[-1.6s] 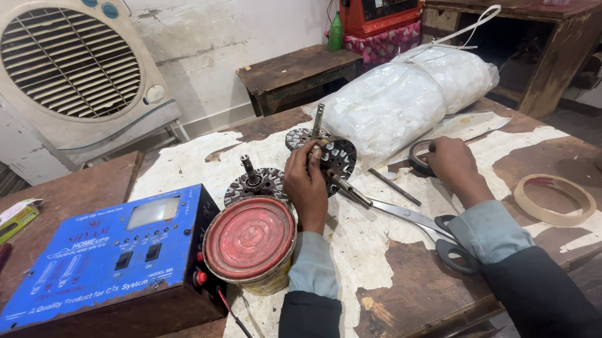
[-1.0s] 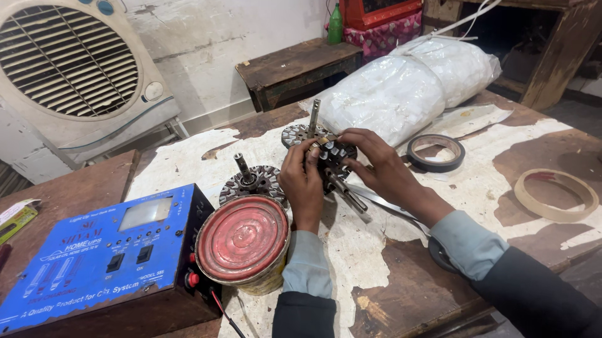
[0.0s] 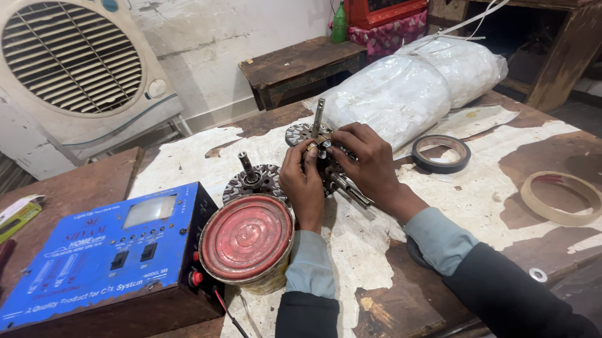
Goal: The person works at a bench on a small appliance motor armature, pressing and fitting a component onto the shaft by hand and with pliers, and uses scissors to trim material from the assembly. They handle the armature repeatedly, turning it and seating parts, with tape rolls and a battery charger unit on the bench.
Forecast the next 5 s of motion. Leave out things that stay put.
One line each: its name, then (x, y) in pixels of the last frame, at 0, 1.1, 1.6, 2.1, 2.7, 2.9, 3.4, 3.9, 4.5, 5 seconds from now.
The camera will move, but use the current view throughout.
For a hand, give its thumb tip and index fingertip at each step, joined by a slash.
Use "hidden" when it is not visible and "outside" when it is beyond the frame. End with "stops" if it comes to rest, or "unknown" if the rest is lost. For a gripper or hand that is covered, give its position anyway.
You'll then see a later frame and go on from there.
black slotted motor armature with steel shaft: (329, 165) (328, 165) (330, 165) (333, 167) (332, 166) (336, 166) (339, 166) (344, 166) (341, 167) (347, 167)
small white insulation paper piece: hidden hidden hidden hidden hidden hidden (413, 136) (367, 143) (346, 145) (347, 139)
left hand: (312, 147)/(311, 141) (313, 146)/(312, 141) (316, 146)/(318, 137) (318, 146)/(321, 138) (319, 149)/(311, 144) (324, 151)/(322, 140) (325, 154)/(322, 147) (333, 159)/(339, 151) (345, 155)/(339, 146) (346, 147)/(338, 138)
right hand: (332, 149)/(334, 137) (334, 151)/(337, 140) (335, 140)/(328, 133) (343, 150)/(333, 135) (442, 157)/(442, 152) (439, 156)/(439, 152) (419, 134)/(419, 129) (371, 143)/(365, 139) (352, 152)/(346, 140) (354, 146)/(351, 134)

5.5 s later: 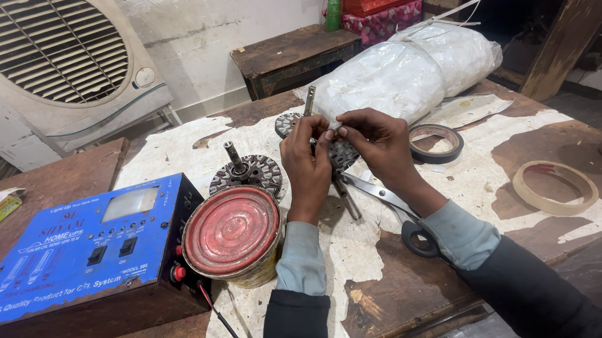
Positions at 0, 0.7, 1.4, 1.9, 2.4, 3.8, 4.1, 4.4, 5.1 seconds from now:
black slotted motor armature with steel shaft: (337, 157) (337, 166) (333, 165) (333, 165) (333, 165) (333, 165) (333, 165) (333, 165) (344, 166)
small white insulation paper piece: (335, 126) (338, 130) (334, 135) (335, 140) (332, 123) (327, 129) (330, 133) (334, 135) (362, 120)
left hand: (330, 129)/(327, 127) (335, 132)/(337, 126) (326, 135)/(327, 133) (328, 135)/(329, 133) (330, 130)/(327, 118) (330, 130)/(331, 127) (335, 130)/(333, 129) (333, 133)/(335, 131) (363, 166)/(336, 152)
right hand: (342, 131)/(339, 120) (346, 131)/(346, 129) (341, 145)/(337, 125) (338, 148)/(339, 133) (344, 132)/(337, 113) (342, 143)/(330, 121) (348, 145)/(333, 129) (349, 143)/(336, 129) (369, 111)/(367, 112)

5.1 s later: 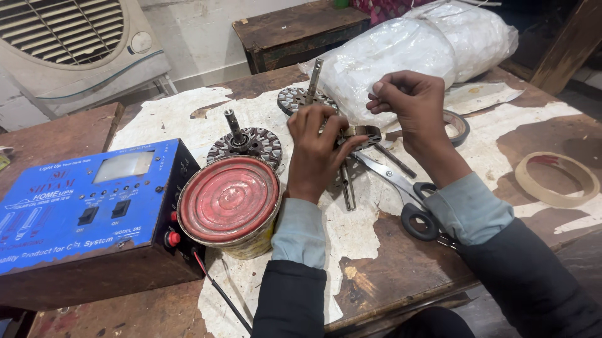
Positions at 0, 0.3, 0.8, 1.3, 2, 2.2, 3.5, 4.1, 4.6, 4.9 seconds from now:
black slotted motor armature with steel shaft: (349, 141) (343, 133) (344, 131) (343, 126) (344, 134) (343, 133) (340, 134) (344, 136) (349, 131) (349, 133)
small white insulation paper piece: (371, 95) (378, 93) (341, 112) (339, 117) (339, 116) (337, 117) (335, 115) hidden hidden hidden
left hand: (368, 142)/(342, 126) (354, 123)/(320, 107) (333, 117)/(336, 105) (333, 118)/(327, 89) (331, 115)/(330, 103) (329, 113)/(331, 100) (329, 109)/(333, 104) (331, 107)/(334, 102) (351, 115)/(346, 103) (355, 121)/(343, 103)
right hand: (378, 85)/(376, 86) (385, 82)/(382, 84) (350, 117)/(351, 107) (348, 117)/(348, 106) (346, 114)/(346, 104) (344, 111)/(347, 108) (343, 109)/(346, 105) (343, 113)/(350, 109) (353, 110)/(360, 95) (352, 124)/(341, 96)

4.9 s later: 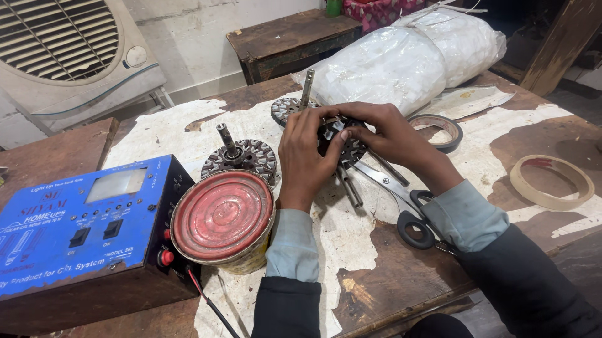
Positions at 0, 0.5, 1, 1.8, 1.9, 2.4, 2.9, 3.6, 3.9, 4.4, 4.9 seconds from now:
black slotted motor armature with steel shaft: (341, 144) (343, 144) (339, 147) (340, 148) (337, 148) (337, 147) (332, 146) (325, 145) (326, 145) (318, 144) (336, 144)
small white insulation paper piece: hidden hidden hidden hidden hidden hidden hidden hidden hidden (354, 132) (337, 113)
left hand: (346, 132)/(334, 114) (338, 133)/(331, 115) (336, 122)/(331, 113) (334, 121)/(328, 111) (332, 121)/(328, 114) (319, 115)/(327, 116) (309, 115)/(314, 116) (301, 115)/(305, 117) (302, 116)/(305, 122) (290, 119)/(295, 109) (325, 122)/(329, 111)
right hand: (344, 135)/(332, 108) (346, 124)/(337, 108) (341, 130)/(330, 112) (341, 132)/(333, 115) (338, 131)/(331, 116) (341, 124)/(337, 115) (360, 107)/(352, 105) (364, 154)/(360, 148) (370, 155)/(366, 154) (354, 125)/(351, 132) (346, 117)/(340, 104)

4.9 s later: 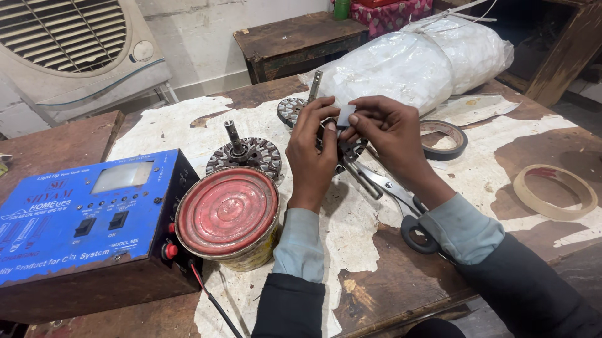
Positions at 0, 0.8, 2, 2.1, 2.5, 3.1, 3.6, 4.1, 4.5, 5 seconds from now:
black slotted motor armature with steel shaft: (342, 146) (347, 145) (346, 150) (348, 151) (354, 156) (353, 153) (355, 152) (360, 150) (341, 148) (342, 144)
small white insulation paper piece: (345, 115) (346, 117) (338, 117) (340, 117) (344, 123) (352, 119) (353, 119) (372, 105) (334, 134) (343, 132)
left hand: (332, 123)/(337, 112) (337, 119)/(338, 111) (332, 129)/(334, 127) (334, 130)/(338, 128) (339, 128)/(342, 127) (352, 125)/(351, 118) (349, 123)/(353, 117) (354, 146)/(342, 143) (326, 121)/(328, 124) (333, 116)/(338, 115)
right hand: (353, 119)/(348, 106) (357, 117)/(352, 107) (361, 130)/(343, 111) (362, 130)/(344, 112) (360, 137)/(349, 118) (358, 124)/(356, 116) (359, 124)/(358, 119) (373, 106)/(375, 101) (337, 139)/(337, 130) (351, 129)/(352, 121)

